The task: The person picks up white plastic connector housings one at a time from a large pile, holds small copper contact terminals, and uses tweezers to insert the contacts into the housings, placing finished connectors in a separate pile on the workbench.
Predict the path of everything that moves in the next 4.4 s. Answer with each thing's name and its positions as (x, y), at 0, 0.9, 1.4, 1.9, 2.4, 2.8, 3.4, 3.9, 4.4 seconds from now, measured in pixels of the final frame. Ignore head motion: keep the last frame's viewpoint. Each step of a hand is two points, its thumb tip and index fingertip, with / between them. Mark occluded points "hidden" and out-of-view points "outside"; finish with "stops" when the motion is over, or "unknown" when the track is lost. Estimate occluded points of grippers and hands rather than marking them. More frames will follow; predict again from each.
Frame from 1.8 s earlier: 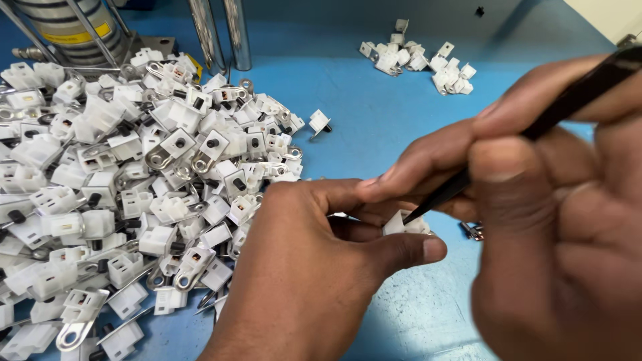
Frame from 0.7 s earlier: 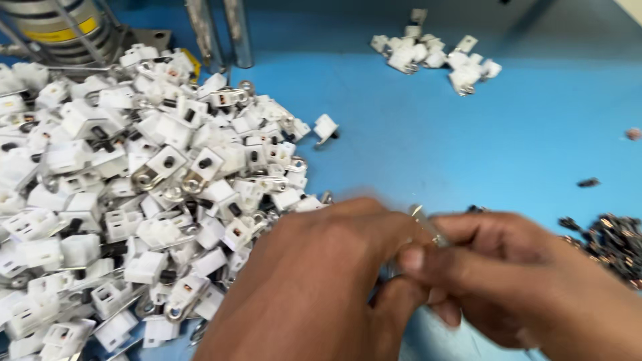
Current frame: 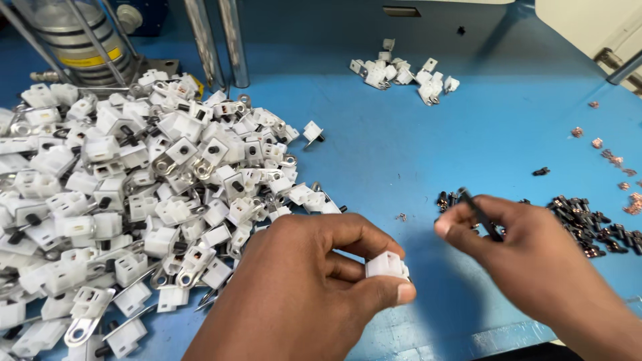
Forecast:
black tweezers: (481, 216) (440, 210) (499, 122) (497, 134) (482, 147) (494, 123) (447, 78) (471, 118) (495, 227)
white connector housing: (386, 267) (385, 244) (403, 233) (399, 238) (401, 219) (311, 179) hidden hidden hidden
white connector housing: (429, 91) (429, 91) (429, 91) (429, 91) (429, 91) (429, 91) (428, 93) (410, 131) (420, 283)
black plunger with copper contact: (439, 221) (387, 240) (405, 228) (404, 234) hidden hidden hidden hidden hidden
left hand: (405, 290)/(392, 273) (404, 261)/(382, 221) (432, 263)/(407, 239) (426, 260)/(405, 235) (423, 239)/(420, 204) (317, 193)/(306, 186) (174, 93)/(156, 83) (410, 182)/(389, 175) (427, 302)/(413, 287)
right hand: (443, 228)/(453, 237) (411, 209)/(421, 218) (545, 78)/(509, 80) (532, 74)/(497, 76) (515, 114)/(427, 162) (488, 84)/(484, 83) (429, 98)/(447, 92) (433, 132)/(432, 133) (463, 243)/(469, 227)

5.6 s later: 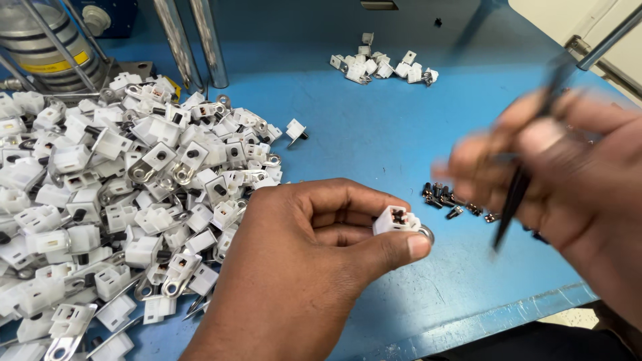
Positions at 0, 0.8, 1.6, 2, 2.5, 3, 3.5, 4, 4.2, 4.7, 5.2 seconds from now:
black tweezers: (527, 160) (490, 143) (359, 57) (353, 53) (423, 177) (477, 195) (526, 159) (486, 184) (466, 193) (512, 116) (483, 123)
white connector housing: (397, 222) (397, 218) (156, 187) (50, 173) stops
white connector housing: hidden hidden hidden hidden (368, 209) (398, 255) (399, 219) (391, 221) (382, 224) (400, 221) (401, 214)
black plunger with copper contact: hidden hidden hidden hidden hidden hidden (442, 184) (405, 213) (393, 218) (404, 215) (405, 208)
left hand: (423, 243)/(406, 229) (429, 241)/(410, 226) (80, 128)/(56, 106) (305, 85)/(310, 73) (390, 231)/(373, 214) (413, 279)/(399, 262) (426, 242)/(403, 234) (424, 232)/(402, 229) (415, 233)/(394, 232) (431, 243)/(405, 243) (437, 235)/(417, 223)
right hand: (524, 127)/(493, 130) (497, 106)/(477, 96) (353, 80)/(363, 59) (354, 77)/(361, 63) (394, 200)/(407, 202) (452, 213)/(478, 223) (469, 190)/(463, 182) (428, 232)/(439, 194) (430, 237)/(446, 206) (555, 64)/(519, 68) (498, 77)/(466, 79)

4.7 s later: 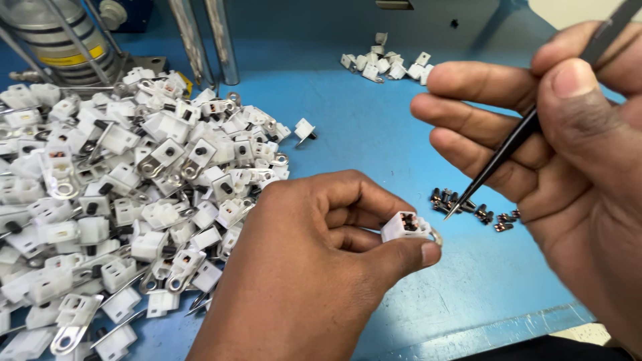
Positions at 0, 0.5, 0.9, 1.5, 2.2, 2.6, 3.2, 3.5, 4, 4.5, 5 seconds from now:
black tweezers: (527, 125) (494, 133) (482, 127) (412, 61) (382, 166) (456, 189) (483, 190) (507, 220) (502, 211) (510, 117) (479, 112)
white connector housing: (404, 228) (406, 221) (407, 211) (262, 162) hidden hidden hidden hidden hidden hidden hidden
white connector housing: hidden hidden hidden hidden (359, 191) (368, 261) (391, 289) (408, 266) (393, 231) (355, 185) (382, 215)
black plunger with copper contact: hidden hidden hidden hidden hidden hidden (437, 198) (413, 224) (403, 214) (344, 186) (380, 209)
left hand: (435, 253)/(408, 250) (441, 245)/(422, 231) (436, 232)/(414, 220) (265, 174)/(259, 177) (353, 204)/(336, 191) (389, 281)/(380, 283) (421, 310)/(401, 302) (446, 281)/(422, 261) (425, 244)/(399, 240) (394, 204)/(373, 189) (412, 238)/(392, 231)
right hand: (575, 72)/(536, 75) (512, 86)/(479, 85) (503, 65)/(474, 64) (405, 71)/(402, 66) (387, 196)/(381, 189) (434, 211)/(452, 206) (443, 208)/(445, 214) (446, 244)/(444, 225) (435, 242)/(446, 203) (519, 85)/(487, 106) (510, 53)/(467, 72)

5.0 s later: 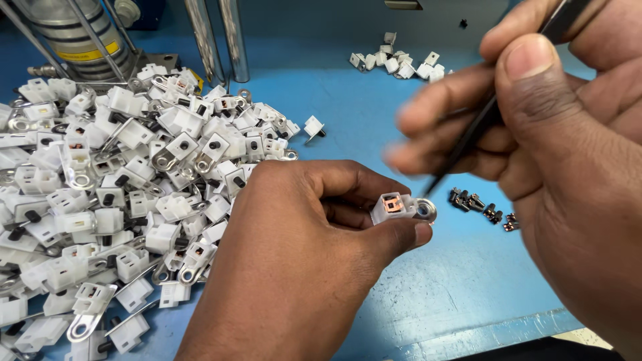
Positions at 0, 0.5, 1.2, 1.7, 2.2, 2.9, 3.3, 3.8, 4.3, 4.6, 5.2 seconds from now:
black tweezers: (497, 105) (447, 174) (505, 114) (484, 109) (369, 51) (479, 206) (456, 198) (477, 204) (468, 215) (468, 215) (488, 203)
white connector housing: (395, 209) (382, 217) (403, 217) (368, 216) (197, 192) hidden hidden hidden hidden hidden hidden
white connector housing: (357, 60) (357, 60) (357, 60) (357, 60) (358, 61) (336, 235) (341, 262) (373, 235) (365, 238) (359, 240) (347, 245)
black plunger with copper contact: (392, 204) (389, 212) (408, 211) hidden hidden hidden hidden hidden hidden hidden hidden
black plunger with copper contact: (424, 209) (424, 209) (424, 209) (424, 209) (424, 209) (424, 209) (424, 209) (424, 209) (430, 212) (428, 217) (421, 229)
left hand: (424, 232)/(403, 226) (415, 229)/(404, 221) (435, 241)/(405, 223) (392, 228)/(355, 210) (170, 106)/(151, 105) (382, 222)/(370, 236) (383, 275)/(370, 263) (411, 251)/(416, 238) (420, 217)/(436, 208) (435, 207)/(427, 203) (422, 240)/(417, 237)
right hand: (530, 46)/(485, 65) (427, 190)/(430, 177) (520, 71)/(468, 80) (498, 63)/(481, 64) (363, 70)/(375, 65) (422, 242)/(424, 225) (426, 216)/(441, 223) (441, 223)/(449, 222) (437, 232)/(444, 227) (436, 234)/(444, 233) (440, 217)/(446, 217)

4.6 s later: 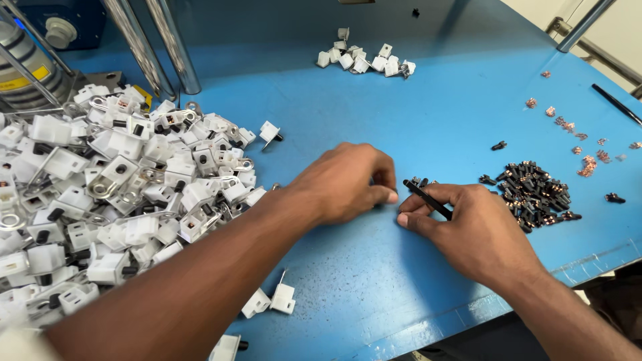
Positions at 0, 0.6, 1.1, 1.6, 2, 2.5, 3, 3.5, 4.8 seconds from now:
black tweezers: (428, 200) (439, 187) (449, 216) (453, 203) (432, 215) (454, 208) (433, 211) (459, 123) (347, 39)
white connector housing: (313, 242) (298, 248) (282, 249) (283, 258) (323, 264) (343, 237) (346, 240) (357, 235) (29, 90)
black plunger with copper contact: (387, 207) (372, 221) (369, 223) (366, 231) (369, 224) (373, 218) (362, 228) (368, 225) hidden
left hand: (394, 197)/(387, 193) (372, 232)/(373, 229) (362, 234)/(360, 238) (366, 237)/(356, 249) (356, 275)/(340, 246) (377, 256)/(373, 243) (383, 262)/(376, 238) (394, 265)/(377, 231) (64, 106)/(57, 81)
right hand: (400, 222)/(409, 220) (396, 206)/(405, 205) (399, 228)/(390, 207) (380, 225)/(385, 209) (408, 233)/(421, 227) (412, 228)/(412, 206) (391, 246)/(398, 222) (462, 106)/(432, 117) (349, 70)/(344, 55)

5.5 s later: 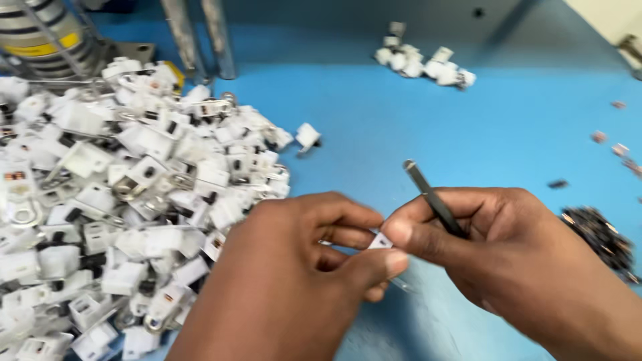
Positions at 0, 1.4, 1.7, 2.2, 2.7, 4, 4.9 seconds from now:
black tweezers: (434, 201) (533, 200) (531, 214) (465, 262) (524, 240) (504, 262) (482, 206)
white connector housing: (381, 244) (474, 304) (455, 304) (342, 340) (388, 336) (400, 313) (214, 238)
black plunger with copper contact: hidden (451, 231) (444, 240) (377, 277) (397, 330) hidden hidden
left hand: (399, 262)/(378, 248) (511, 324)/(468, 319) (493, 309)/(451, 307) outside/(341, 340) outside/(387, 339) outside/(396, 318) (223, 256)/(206, 232)
right hand: (421, 213)/(425, 210) (490, 245)/(473, 226) (473, 263)/(469, 238) (416, 312)/(429, 268) (612, 159)/(537, 154) (581, 203)/(478, 167) (465, 232)/(476, 220)

